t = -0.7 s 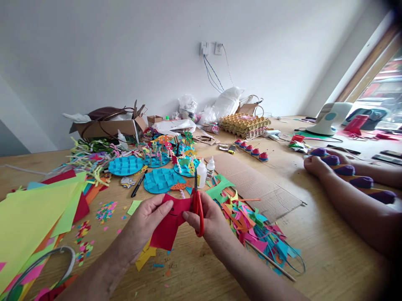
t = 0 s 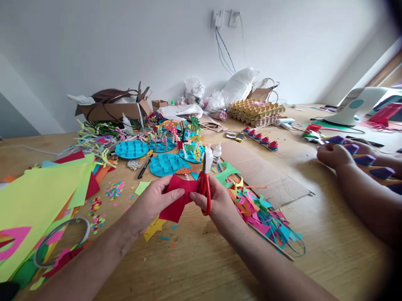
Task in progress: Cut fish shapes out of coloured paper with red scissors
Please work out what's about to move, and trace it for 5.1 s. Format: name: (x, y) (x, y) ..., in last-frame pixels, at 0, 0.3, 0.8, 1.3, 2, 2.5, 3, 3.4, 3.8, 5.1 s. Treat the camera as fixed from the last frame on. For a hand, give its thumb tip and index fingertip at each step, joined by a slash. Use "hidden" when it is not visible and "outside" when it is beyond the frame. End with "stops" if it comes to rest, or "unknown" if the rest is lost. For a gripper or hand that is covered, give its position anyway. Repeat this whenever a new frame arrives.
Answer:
red-handled scissors: (205, 186) (207, 183) (160, 274) (157, 296) (208, 183) (208, 178) (199, 201) (191, 212) stops
red paper fish with drawn eye: (177, 197) (180, 195) (73, 126) (111, 139) (154, 167) (178, 189) (167, 183) (160, 179) (163, 180) (163, 181)
left hand: (188, 191)/(188, 187) (189, 200)/(194, 201) (104, 138)/(101, 138) (129, 150)/(128, 147) (166, 170)/(170, 167) (189, 190)/(191, 186) (178, 179)/(179, 177) (174, 176)/(171, 171) (175, 177)/(172, 175) (175, 176)/(173, 175)
right hand: (188, 194)/(195, 183) (191, 190)/(199, 184) (176, 267)/(163, 265) (160, 298)/(161, 289) (188, 194)/(194, 187) (188, 185)/(198, 178) (188, 192)/(191, 207) (181, 209)/(185, 221) (175, 208)/(183, 226) (175, 206)/(183, 227)

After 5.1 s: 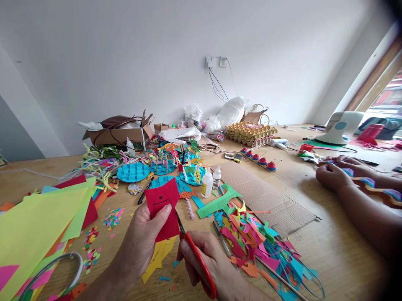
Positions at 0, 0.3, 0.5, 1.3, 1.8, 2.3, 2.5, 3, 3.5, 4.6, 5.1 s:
red paper fish with drawn eye: (165, 209) (164, 209) (164, 209) (167, 211) (168, 214) (169, 215) (169, 215) (170, 218) (170, 220) (167, 224) (161, 228)
left hand: (176, 204)/(175, 202) (175, 204)/(174, 201) (176, 205)/(175, 205) (179, 208)/(176, 214) (180, 211)/(177, 214) (181, 210)/(179, 214) (182, 211)/(180, 213) (177, 207)/(177, 208) (180, 209)/(182, 208) (179, 211)/(180, 209) (174, 214)/(173, 216)
right hand: (177, 237)/(185, 263) (175, 237)/(185, 262) (176, 237)/(185, 264) (180, 236)/(183, 261) (180, 237)/(185, 261) (176, 236)/(187, 261) (175, 236)/(188, 260) (177, 237)/(190, 262) (177, 238)/(190, 263) (180, 242)/(192, 261) (182, 247)/(196, 263)

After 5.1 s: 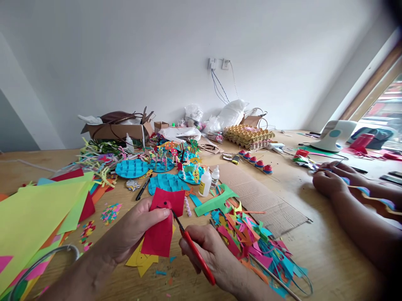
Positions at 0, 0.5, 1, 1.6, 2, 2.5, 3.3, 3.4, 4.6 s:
red paper fish with drawn eye: (162, 222) (158, 226) (168, 224) (173, 224) (173, 224) (171, 226) (173, 227) (173, 227) (170, 232)
left hand: (175, 209)/(173, 211) (171, 212)/(173, 212) (176, 207)/(179, 203) (179, 206)/(183, 205) (179, 208)/(183, 206) (180, 207)/(182, 210) (183, 209)/(182, 212) stops
right hand: (180, 242)/(194, 257) (179, 245)/(195, 259) (176, 237)/(188, 261) (183, 233)/(182, 261) (183, 234)/(186, 260) (176, 235)/(184, 260) (180, 234)/(184, 262) (180, 234)/(184, 262) (177, 234)/(186, 258)

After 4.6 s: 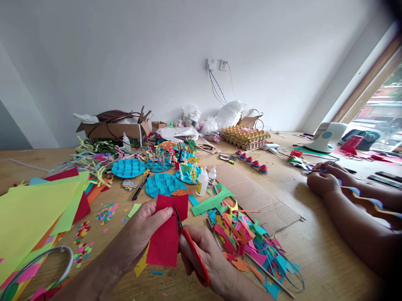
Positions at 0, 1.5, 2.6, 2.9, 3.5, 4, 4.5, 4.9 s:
red-handled scissors: (190, 243) (189, 243) (189, 244) (189, 241) (189, 240) (199, 237) (201, 281) (221, 202)
red paper fish with drawn eye: (166, 231) (163, 234) (162, 237) (161, 241) (165, 237) (174, 231) (218, 232) (181, 221)
left hand: (180, 208)/(182, 209) (180, 209)/(178, 214) (180, 212)/(182, 214) (182, 215)/(180, 219) (183, 216)/(185, 216) (182, 209)/(181, 211) (228, 229)/(229, 226) (199, 212)/(197, 215)
right hand: (174, 233)/(182, 257) (173, 235)/(184, 257) (173, 231)/(179, 254) (176, 231)/(179, 255) (178, 231)/(179, 255) (193, 232)/(188, 262) (188, 293)/(205, 285) (203, 205)/(208, 207)

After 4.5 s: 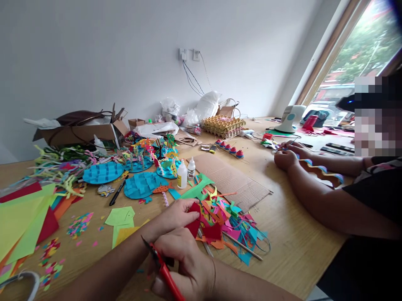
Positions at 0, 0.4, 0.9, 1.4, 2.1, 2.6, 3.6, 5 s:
red-handled scissors: (165, 271) (191, 191) (184, 196) (185, 195) (178, 205) (169, 224) (169, 224) (178, 202)
red paper fish with drawn eye: (194, 220) (155, 217) (154, 210) (149, 202) (134, 194) (124, 191) (124, 190) (133, 192)
left hand: (202, 216)/(204, 212) (173, 205)/(172, 208) (155, 199)/(159, 204) (170, 200)/(166, 210) (153, 194)/(153, 206) (149, 188)/(153, 192) (149, 189)/(154, 194) (153, 192)/(154, 203)
right hand: (147, 286)/(171, 274) (173, 197)/(179, 198) (170, 204)/(174, 200) (171, 197)/(177, 197) (166, 200)/(169, 212) (154, 221)/(165, 236) (160, 222)/(168, 234) (162, 209)/(168, 207)

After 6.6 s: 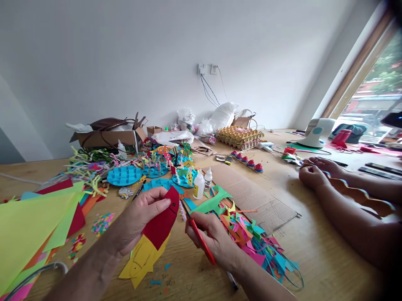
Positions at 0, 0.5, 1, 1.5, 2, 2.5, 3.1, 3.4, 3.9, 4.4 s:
red paper fish with drawn eye: (163, 219) (164, 220) (165, 221) (166, 220) (168, 219) (165, 220) (165, 224) (166, 223) (169, 228) (168, 230)
left hand: (176, 201)/(174, 202) (177, 201)/(174, 204) (178, 201)/(175, 202) (178, 200)/(177, 200) (181, 201)/(178, 202) (178, 202)/(180, 199) (179, 204)/(181, 203) (180, 204)/(181, 206) (184, 203)/(180, 207) (184, 204)/(179, 208)
right hand: (186, 228)/(196, 239) (187, 231)/(199, 241) (186, 232)/(197, 241) (187, 230)/(198, 240) (186, 230)/(197, 241) (186, 227)/(197, 238) (184, 229)/(196, 240) (184, 229)/(196, 240) (182, 226)/(186, 243) (180, 226)/(183, 245)

